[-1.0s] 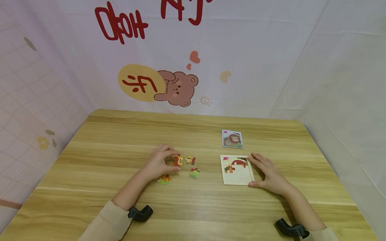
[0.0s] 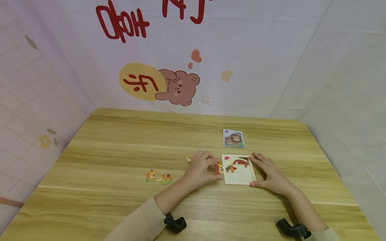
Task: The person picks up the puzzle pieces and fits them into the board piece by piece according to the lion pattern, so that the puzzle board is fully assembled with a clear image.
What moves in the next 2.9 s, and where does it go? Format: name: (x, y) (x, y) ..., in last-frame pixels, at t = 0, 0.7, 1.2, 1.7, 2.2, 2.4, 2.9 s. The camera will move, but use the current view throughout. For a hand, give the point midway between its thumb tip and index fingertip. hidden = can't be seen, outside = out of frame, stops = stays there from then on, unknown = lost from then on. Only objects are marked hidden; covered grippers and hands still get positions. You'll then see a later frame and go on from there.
puzzle piece with red mane and half lion face: (219, 168) (235, 168) stops
left hand: (222, 172) (240, 171) (242, 170) (241, 169) (241, 169) (240, 169) (227, 168)

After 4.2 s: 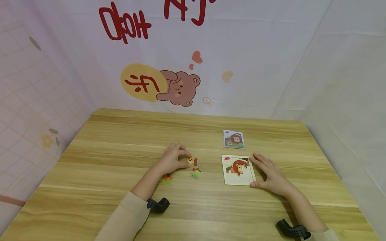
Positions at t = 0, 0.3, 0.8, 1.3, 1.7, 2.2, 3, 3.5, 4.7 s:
puzzle piece with lion snout and mane edge: (192, 161) (193, 162) (198, 160) (213, 163) (226, 167) (236, 169) (245, 169) stops
left hand: (191, 163) (191, 163) (196, 163) (212, 166) (225, 169) (235, 170) (246, 171) stops

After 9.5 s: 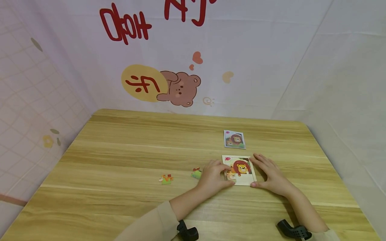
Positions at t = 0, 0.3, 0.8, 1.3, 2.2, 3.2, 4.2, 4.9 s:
puzzle piece with orange lion body and grass: (166, 179) (166, 179) (166, 179) (166, 179) (166, 179) (166, 179) (166, 179) (177, 178)
left hand: (234, 178) (234, 178) (234, 178) (235, 177) (230, 177) (183, 180) (166, 184) (177, 182)

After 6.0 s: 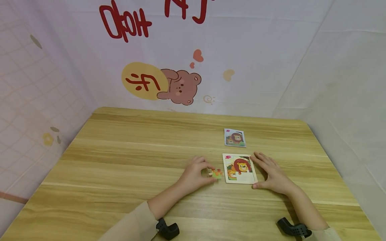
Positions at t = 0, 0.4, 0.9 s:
puzzle piece with orange lion body and grass: (215, 173) (230, 173) (240, 175)
left hand: (217, 177) (230, 176) (241, 179)

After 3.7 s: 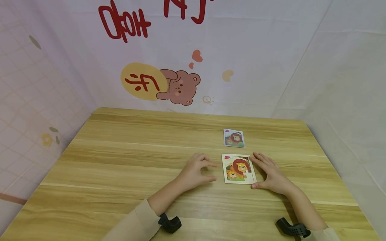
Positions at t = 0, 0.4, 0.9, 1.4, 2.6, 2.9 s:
green puzzle piece with red tip: (196, 172) (196, 172) (196, 172) (197, 171) (236, 173) (241, 174)
left hand: (217, 174) (202, 172) (198, 173) (200, 172) (239, 175) (243, 177)

